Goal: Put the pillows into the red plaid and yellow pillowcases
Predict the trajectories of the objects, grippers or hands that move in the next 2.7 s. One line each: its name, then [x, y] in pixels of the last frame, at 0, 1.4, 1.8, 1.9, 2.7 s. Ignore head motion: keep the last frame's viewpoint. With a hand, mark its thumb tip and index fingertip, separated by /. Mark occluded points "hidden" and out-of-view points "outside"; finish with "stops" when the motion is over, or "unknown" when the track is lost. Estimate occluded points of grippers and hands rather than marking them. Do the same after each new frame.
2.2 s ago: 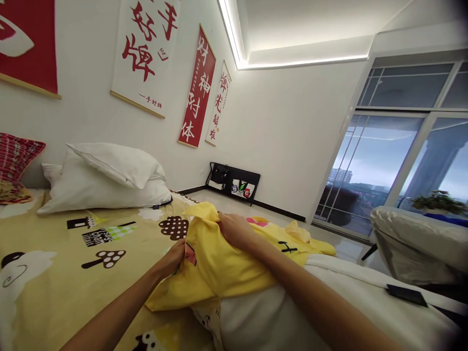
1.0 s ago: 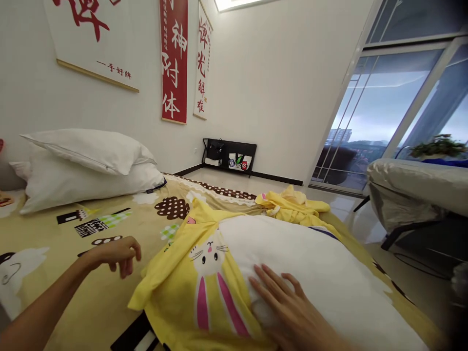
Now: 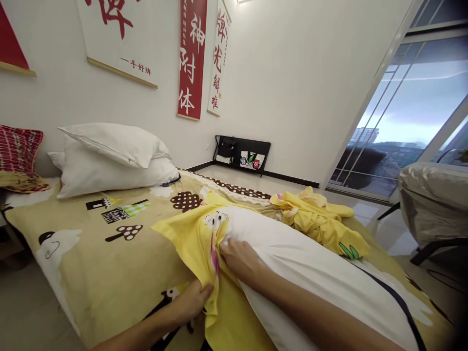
yellow bunny-print pillowcase: [199, 252] [193, 258] [198, 263] [201, 264] [196, 257]
white pillow with navy corner: [303, 278] [326, 289] [321, 293] [320, 294] [307, 302]
left hand: [220, 283]/[222, 283] [265, 278]/[254, 290] [274, 346]/[274, 349] [241, 330]/[236, 339] [223, 307]/[218, 326]
right hand: [226, 251]/[224, 254] [267, 281]/[255, 273] unknown

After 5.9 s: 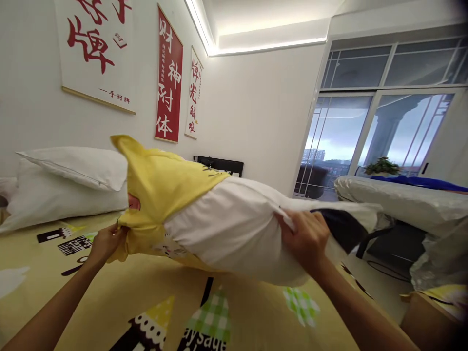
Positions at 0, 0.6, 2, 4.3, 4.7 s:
yellow bunny-print pillowcase: hidden [122, 231] [167, 215] [211, 225] [207, 231]
white pillow with navy corner: [238, 226] [234, 270] [239, 283] [238, 269] [215, 287]
right hand: [280, 216]/[280, 215] [242, 276]/[243, 248] [228, 240]/[229, 230] [198, 276]/[191, 271] [251, 255]/[242, 250]

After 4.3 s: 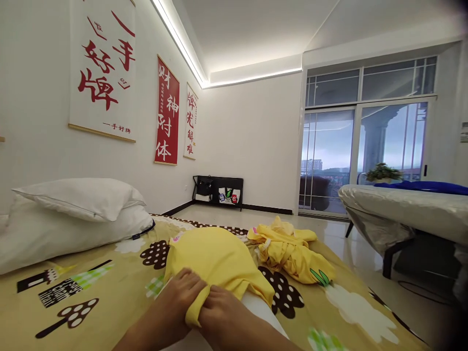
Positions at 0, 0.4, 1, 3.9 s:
yellow bunny-print pillowcase: [211, 258] [207, 265] [206, 277] hidden
white pillow with navy corner: [245, 317] [220, 344] outside hidden
left hand: [196, 303]/[202, 295] [167, 312]/[168, 325] [148, 317]/[147, 326] unknown
right hand: [197, 332]/[188, 325] [260, 292]/[249, 284] [281, 299]/[267, 295] unknown

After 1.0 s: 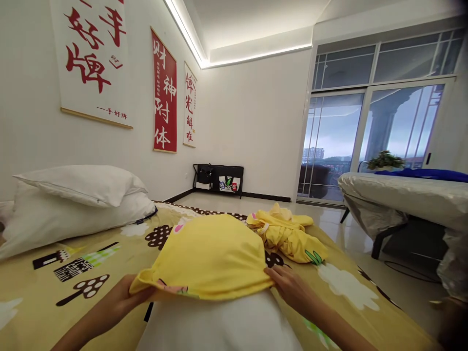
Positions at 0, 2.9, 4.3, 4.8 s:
yellow bunny-print pillowcase: [208, 255] hidden [216, 230] [211, 236]
white pillow with navy corner: [216, 324] hidden [223, 286] [217, 292]

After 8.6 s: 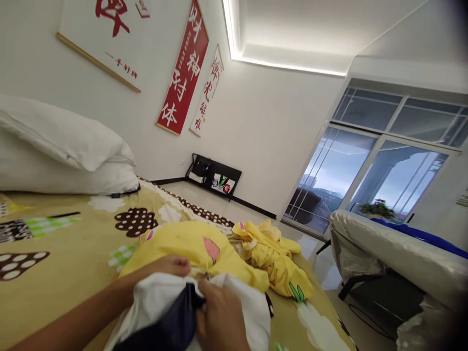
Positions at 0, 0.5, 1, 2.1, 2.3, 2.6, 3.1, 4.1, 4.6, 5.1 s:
yellow bunny-print pillowcase: [192, 247] [185, 236] [178, 242] [193, 236] [190, 237] [190, 238] [195, 236] [194, 216] [194, 229] [205, 225]
white pillow with navy corner: [190, 314] [185, 325] [190, 347] [217, 320] [214, 322] [212, 325] [227, 325] [240, 320] [232, 306] [229, 311]
right hand: [202, 299]/[194, 288] [210, 271]/[209, 270] outside/[187, 287] [231, 278]/[234, 260] [230, 283]/[234, 263] [225, 286]/[230, 263] [225, 271]/[224, 273] [250, 248]/[248, 245] [259, 263]/[253, 260] [242, 286]/[254, 268]

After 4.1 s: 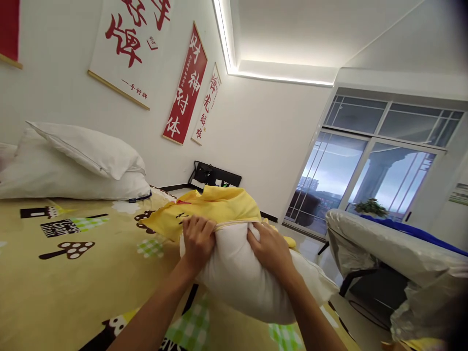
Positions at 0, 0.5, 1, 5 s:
yellow bunny-print pillowcase: [208, 208] [207, 221] [215, 217] [222, 221]
left hand: [209, 226]/[215, 230] [211, 244]/[215, 237] [219, 228]/[225, 229] [237, 272]/[248, 265]
right hand: [247, 228]/[246, 228] [256, 244]/[252, 244] [244, 259]/[252, 248] [246, 257]/[238, 250]

